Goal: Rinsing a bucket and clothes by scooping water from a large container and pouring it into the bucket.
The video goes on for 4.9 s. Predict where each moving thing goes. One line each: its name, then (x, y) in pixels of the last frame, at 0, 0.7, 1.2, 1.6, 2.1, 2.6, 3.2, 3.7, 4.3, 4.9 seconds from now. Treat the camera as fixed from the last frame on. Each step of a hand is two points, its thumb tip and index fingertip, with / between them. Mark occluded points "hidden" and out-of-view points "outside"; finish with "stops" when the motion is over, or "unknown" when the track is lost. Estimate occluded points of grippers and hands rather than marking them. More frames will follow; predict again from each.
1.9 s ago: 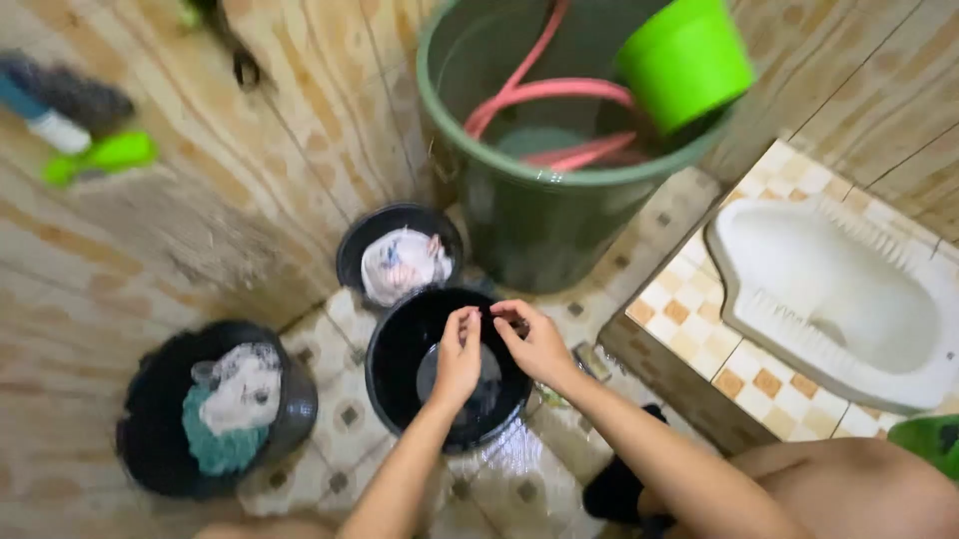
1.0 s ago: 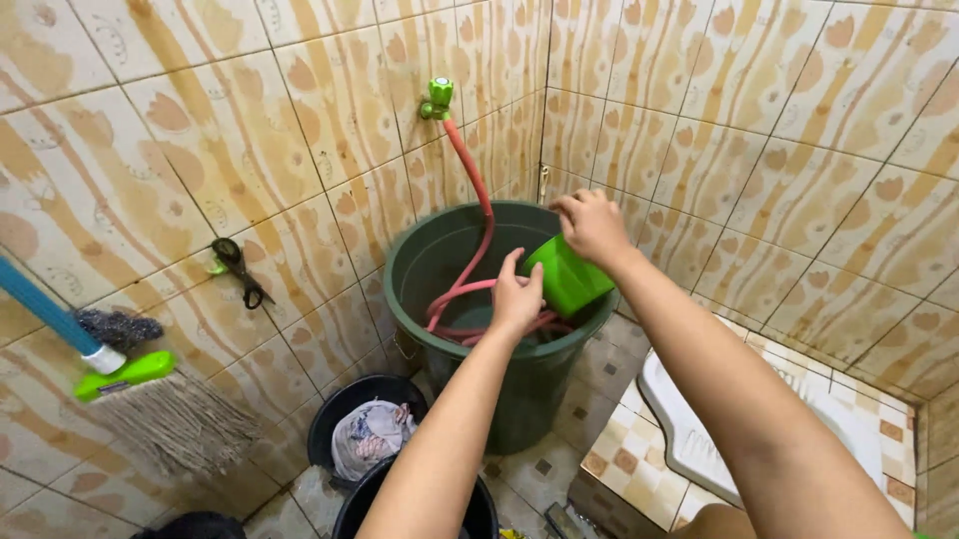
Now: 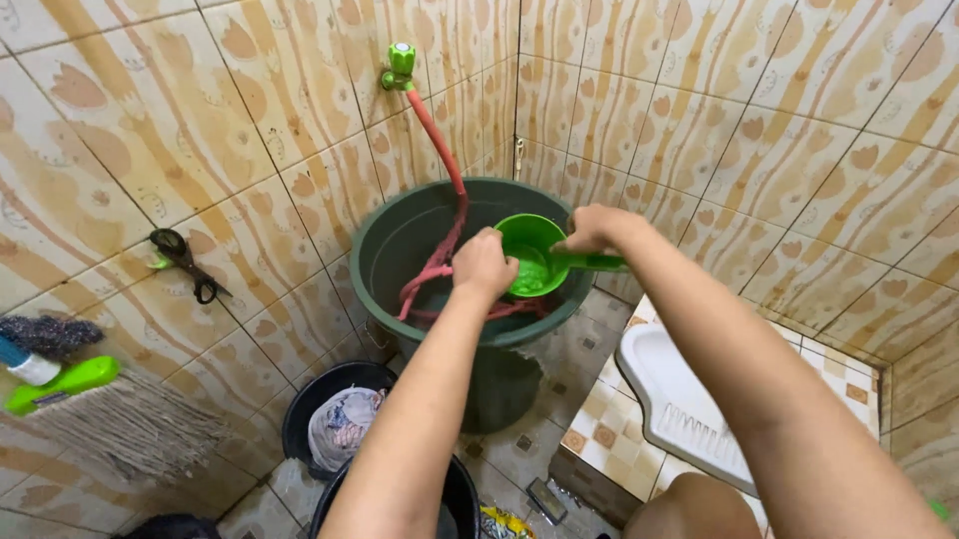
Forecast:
green plastic water dipper: (530, 255) (516, 257) (479, 261) (403, 294) (380, 431) (389, 430) (362, 467) (363, 478) (404, 485) (447, 453)
left hand: (505, 259)/(498, 246) (469, 277)/(459, 257) (419, 325)/(414, 320) (389, 418)/(405, 417) (406, 497)/(406, 498) (400, 492)/(408, 504) (335, 513)/(313, 485) (318, 519)/(329, 537) outside (449, 488)/(438, 480)
right hand: (548, 253)/(573, 244) (531, 291)/(539, 270) (487, 285)/(507, 296) (414, 351)/(426, 349) (388, 496)/(393, 484) (396, 485)/(402, 473) (381, 515)/(395, 508) (386, 522)/(401, 510) (431, 518)/(448, 503) (483, 495)/(495, 477)

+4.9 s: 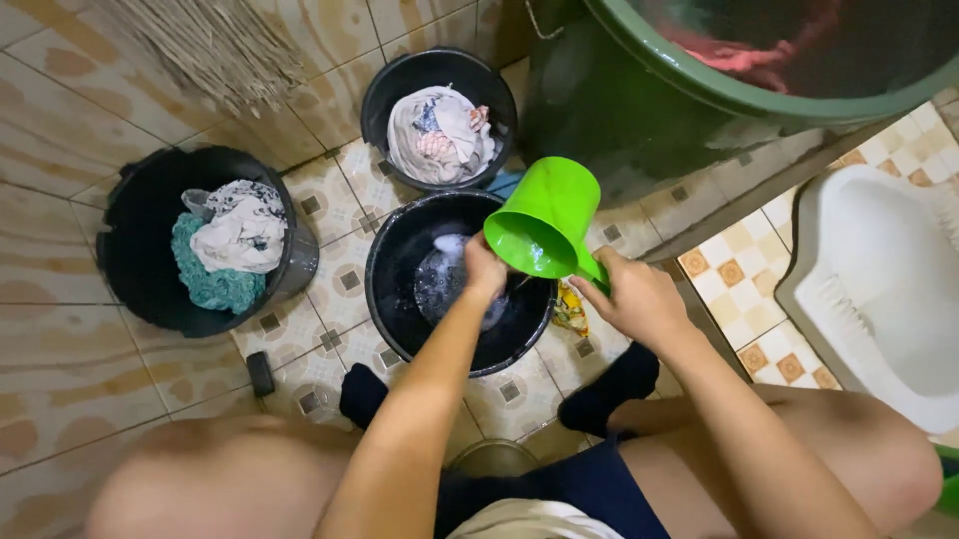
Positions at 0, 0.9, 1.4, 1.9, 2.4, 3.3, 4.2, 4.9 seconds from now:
green plastic water dipper: (542, 219) (561, 186) (485, 145) (437, 153) (454, 131) outside outside outside
left hand: (515, 246)/(507, 234) (516, 226)/(520, 223) (419, 209)/(428, 172) (406, 240)/(418, 209) (433, 180)/(436, 168) outside outside (481, 112)/(502, 122)
right hand: (579, 283)/(596, 270) (582, 252)/(603, 245) (502, 222)/(519, 207) (476, 235)/(483, 215) (482, 207)/(502, 197) outside outside/(718, 28) (566, 59)/(578, 62)

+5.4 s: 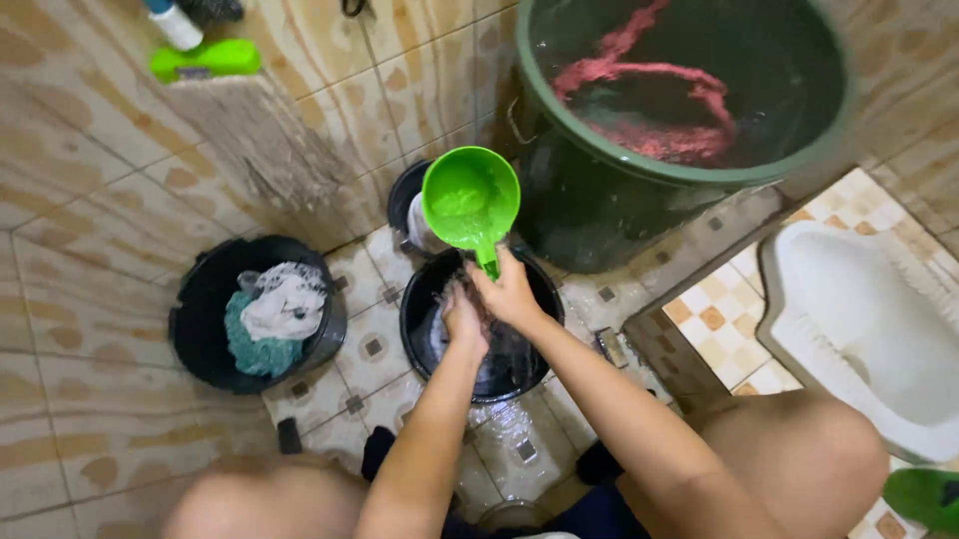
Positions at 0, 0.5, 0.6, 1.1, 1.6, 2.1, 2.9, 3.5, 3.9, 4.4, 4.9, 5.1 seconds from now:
green plastic water dipper: (470, 199) (434, 229) (432, 237) (449, 246) (497, 288) (563, 306) (570, 243) (480, 251) (510, 258) (521, 256) (519, 266) (517, 268)
black plastic bucket: (481, 323) (481, 323) (481, 323) (481, 323) (481, 323) (481, 323) (481, 323) (481, 323) (481, 323) (481, 323) (465, 328) (460, 330)
left hand: (459, 279)/(464, 281) (423, 306)/(426, 311) (422, 301)/(423, 309) (414, 318)/(405, 308) (559, 354)/(540, 365) (550, 357)/(543, 358) (568, 298)/(550, 269) (442, 334)/(448, 309) (528, 338)/(523, 348) (513, 361)/(504, 344) (417, 328)/(403, 281) (384, 327)/(382, 311)
right hand: (472, 267)/(479, 257) (445, 285)/(460, 279) (446, 286)/(462, 282) (468, 295)/(482, 288) (536, 323)/(550, 315) (604, 357)/(615, 345) (589, 314)/(605, 302) (525, 310)/(527, 292) (557, 321)/(556, 305) (546, 319)/(559, 303) (535, 332)/(547, 314) (535, 339)/(544, 314)

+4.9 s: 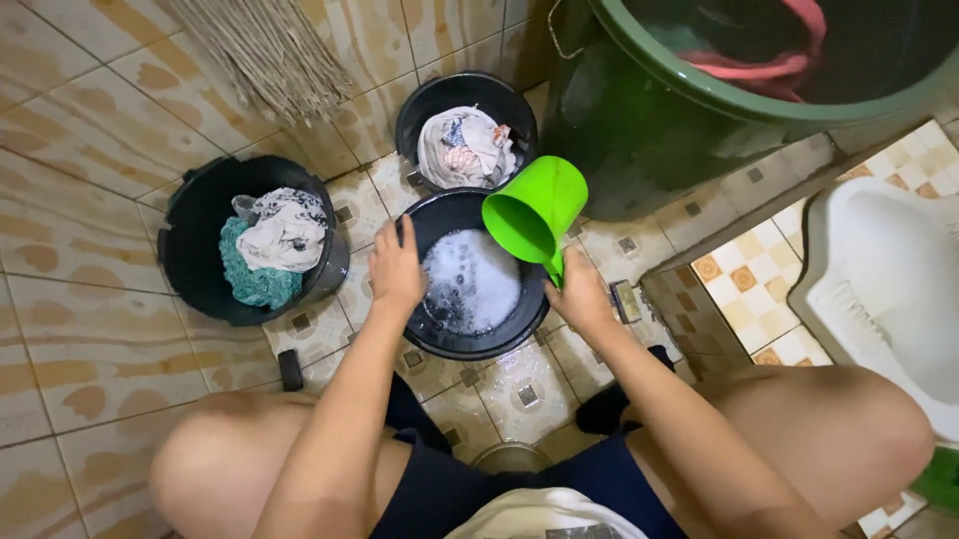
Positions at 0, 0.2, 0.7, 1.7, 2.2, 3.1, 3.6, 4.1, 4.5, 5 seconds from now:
green plastic water dipper: (535, 210) (533, 212) (583, 211) (548, 258) (542, 263) (548, 252) (537, 256) (561, 242) (590, 219) (568, 214)
black plastic bucket: (472, 275) (466, 277) (486, 271) (482, 303) (474, 299) (455, 270) (433, 260) (471, 263) (495, 263) (497, 271)
left hand: (419, 269)/(406, 218) (384, 266)/(382, 248) (405, 254)/(403, 238) (444, 223)/(437, 219) (455, 209)/(453, 205) (492, 167)/(495, 158) (518, 168)/(514, 146) (465, 190)/(468, 164) (429, 247)/(415, 207) (438, 253)/(414, 217)
right hand: (546, 283)/(561, 265) (545, 291)/(558, 265) (567, 292)/(580, 272) (548, 339)/(557, 330) (543, 333)/(549, 329) (538, 318)/(538, 315) (517, 334)/(514, 331) (540, 312)/(550, 296) (566, 291)/(588, 268) (577, 290)/(591, 268)

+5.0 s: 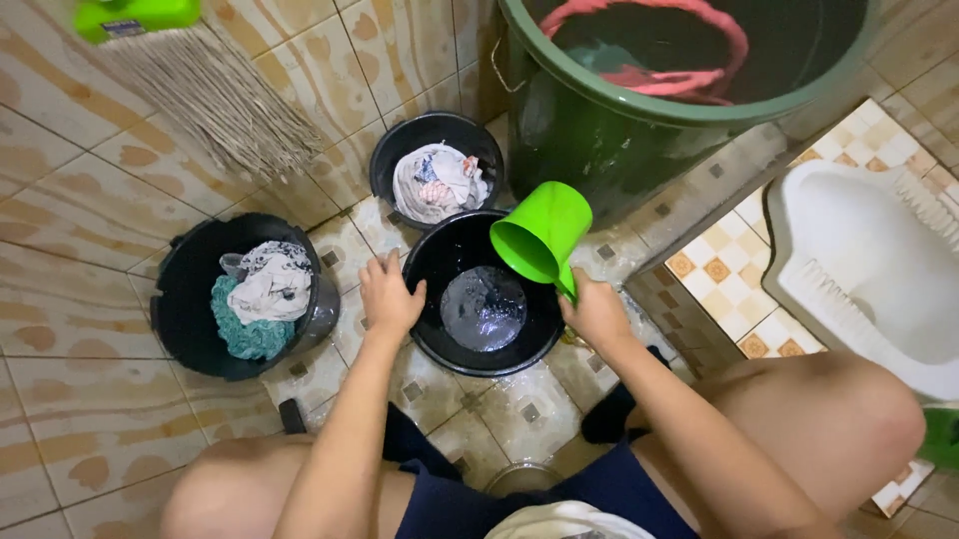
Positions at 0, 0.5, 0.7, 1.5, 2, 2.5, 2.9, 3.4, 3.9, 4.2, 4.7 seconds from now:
green plastic water dipper: (541, 232) (521, 170) (521, 103) outside outside outside (460, 146) (474, 194) (442, 240) (470, 253) (514, 239)
left hand: (423, 284)/(395, 253) (448, 207)/(471, 204) (470, 153)/(501, 147) (601, 6)/(612, 19) (564, 71)/(570, 73) (504, 191)/(517, 192) (476, 263)/(491, 273) (470, 288)/(484, 289) (450, 287)/(447, 290) (501, 353)/(476, 320) (530, 365)/(532, 354)
right hand: (560, 302)/(570, 279) (542, 248)/(555, 222) (547, 194)/(558, 170) (713, 40)/outside (633, 29)/(635, 58) (541, 118)/(557, 102) (475, 228)/(485, 218) (482, 256)/(494, 247) (473, 297)/(488, 281) (515, 303)/(523, 288) (553, 296)/(565, 282)

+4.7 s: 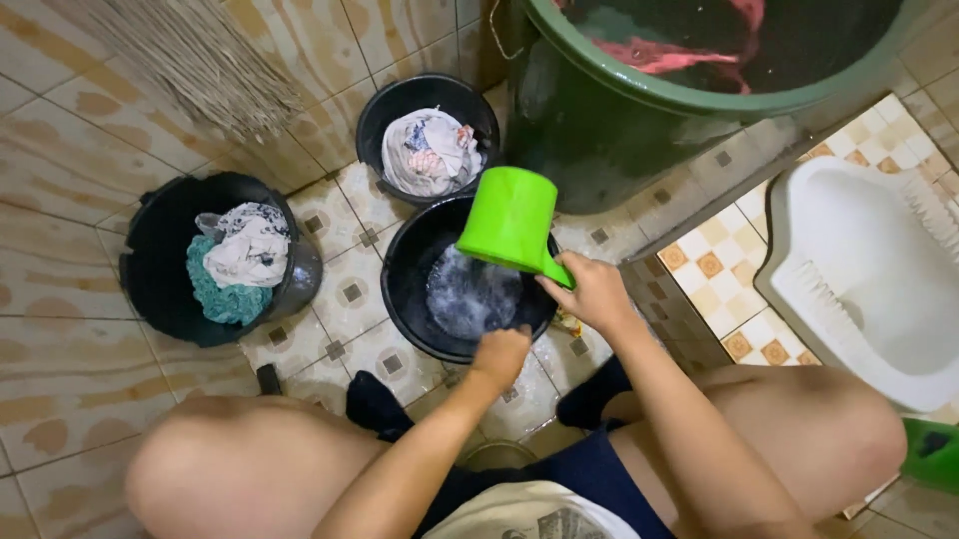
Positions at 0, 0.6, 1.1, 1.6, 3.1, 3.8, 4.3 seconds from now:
green plastic water dipper: (508, 220) (510, 172) (518, 180) (460, 180) outside (453, 142) (421, 173)
black plastic bucket: (469, 279) (497, 290) (504, 279) (487, 286) (468, 273) stops
left hand: (516, 347)/(519, 336) (431, 277)/(441, 298) (423, 265)/(443, 273) (413, 262)/(419, 269) (501, 121)/(525, 119) (426, 232)/(451, 243) (408, 260)/(397, 220)
right hand: (543, 283)/(557, 269) (538, 246)/(561, 236) (543, 244)/(565, 233) (499, 245)/(523, 232) (583, 41)/(596, 38) (450, 217)/(463, 207) (439, 243)/(456, 232)

